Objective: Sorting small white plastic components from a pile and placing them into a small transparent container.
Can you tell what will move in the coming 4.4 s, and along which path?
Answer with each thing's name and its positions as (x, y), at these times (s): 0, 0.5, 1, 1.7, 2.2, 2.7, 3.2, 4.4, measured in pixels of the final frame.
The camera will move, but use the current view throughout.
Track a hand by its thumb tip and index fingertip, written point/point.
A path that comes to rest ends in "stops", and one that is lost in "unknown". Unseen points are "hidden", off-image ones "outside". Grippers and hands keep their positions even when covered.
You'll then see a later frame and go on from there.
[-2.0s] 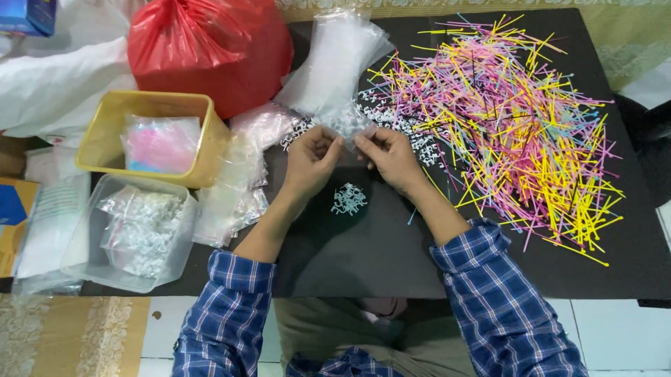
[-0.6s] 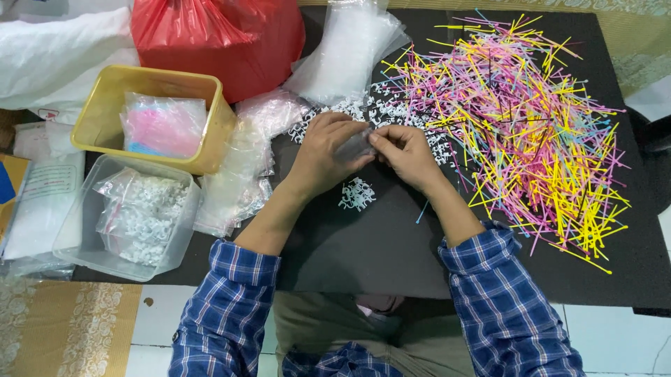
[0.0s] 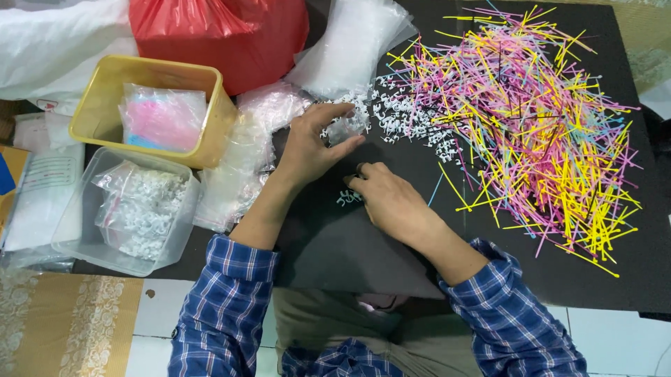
left hand: (363, 140)/(355, 106) (363, 147)/(356, 109) (365, 157)/(363, 115) (364, 152)/(359, 112) (360, 149)/(354, 112) (358, 149)/(351, 114) (359, 156)/(355, 118) (362, 155)/(357, 119)
right hand: (369, 198)/(352, 185) (369, 193)/(362, 190) (384, 142)/(375, 130) (390, 144)/(379, 135) (348, 205)/(349, 197) (364, 203)/(357, 200) (372, 169)/(364, 157) (415, 173)/(406, 165)

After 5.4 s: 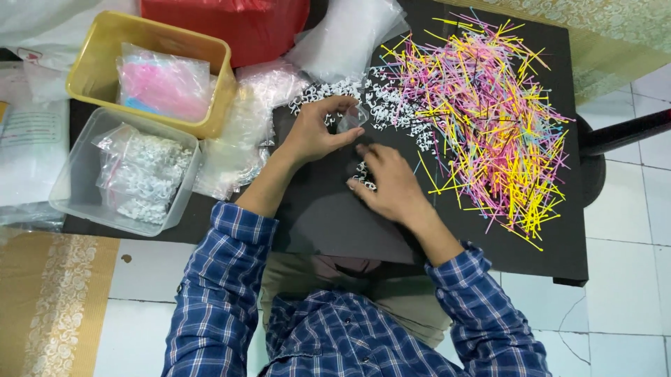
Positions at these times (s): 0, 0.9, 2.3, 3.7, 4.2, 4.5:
small clear zip bag: (351, 119) (355, 123) (361, 128) (364, 136) (362, 120) (363, 124)
left hand: (362, 131)/(359, 102) (366, 139)/(364, 106) (371, 144)/(369, 112) (376, 152)/(375, 118) (372, 136)/(370, 104) (373, 142)/(372, 109)
right hand: (349, 182)/(358, 150) (371, 177)/(364, 174) (382, 183)/(372, 180) (384, 128)/(374, 114) (346, 186)/(348, 170) (378, 178)/(375, 170)

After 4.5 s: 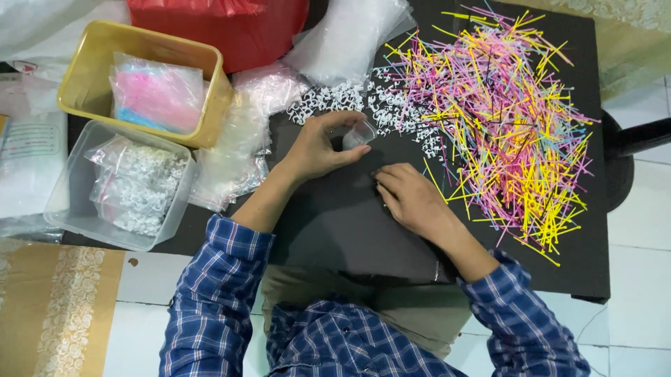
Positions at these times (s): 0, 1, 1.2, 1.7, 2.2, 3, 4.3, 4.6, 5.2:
small clear zip bag: (359, 134) (363, 147) (361, 147) (363, 148) (366, 148) (379, 155) (255, 166) (142, 153) (142, 153)
small bunch of white plastic clips: hidden (387, 150) (363, 151) (363, 151) (366, 152) (380, 160) (259, 170) (145, 155) (145, 155)
left hand: (370, 153)/(368, 118) (374, 164)/(375, 131) (375, 164)/(376, 131) (374, 166)/(376, 133) (376, 167)/(376, 132) (371, 161)/(368, 147) (216, 174)/(205, 163) (95, 153)/(86, 147) (313, 119)/(310, 106)
right hand: (378, 188)/(375, 180) (393, 155)/(388, 142) (382, 151)/(373, 141) (397, 195)/(393, 184) (389, 151)/(384, 145) (390, 167)/(392, 164) (270, 197)/(266, 181) (159, 183)/(143, 169) (370, 101)/(372, 100)

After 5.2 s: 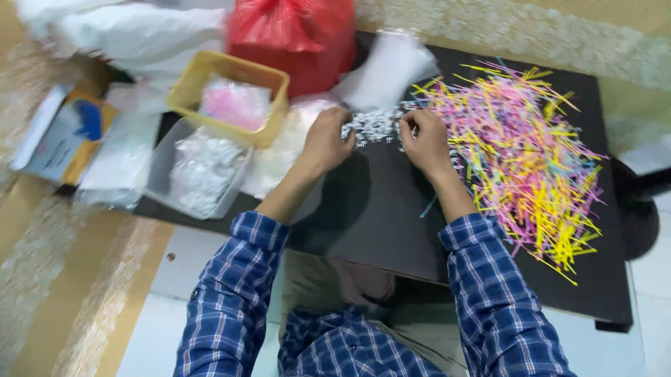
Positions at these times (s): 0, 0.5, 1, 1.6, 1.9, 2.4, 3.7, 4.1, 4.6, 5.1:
left hand: (352, 132)/(351, 121) (413, 148)/(423, 135) (409, 144)/(413, 140) (393, 146)/(403, 139) (394, 141)/(397, 139) (406, 166)/(408, 159) (376, 134)/(388, 128) (375, 135)/(386, 129) (385, 124)/(393, 113) (391, 123)/(399, 121)
right hand: (400, 121)/(402, 121) (446, 134)/(446, 131) (437, 138)/(435, 135) (419, 138)/(422, 134) (419, 136)/(423, 135) (426, 146)/(430, 146) (416, 141)/(413, 135) (418, 146)/(414, 140) (412, 149)/(412, 149) (412, 153)/(409, 152)

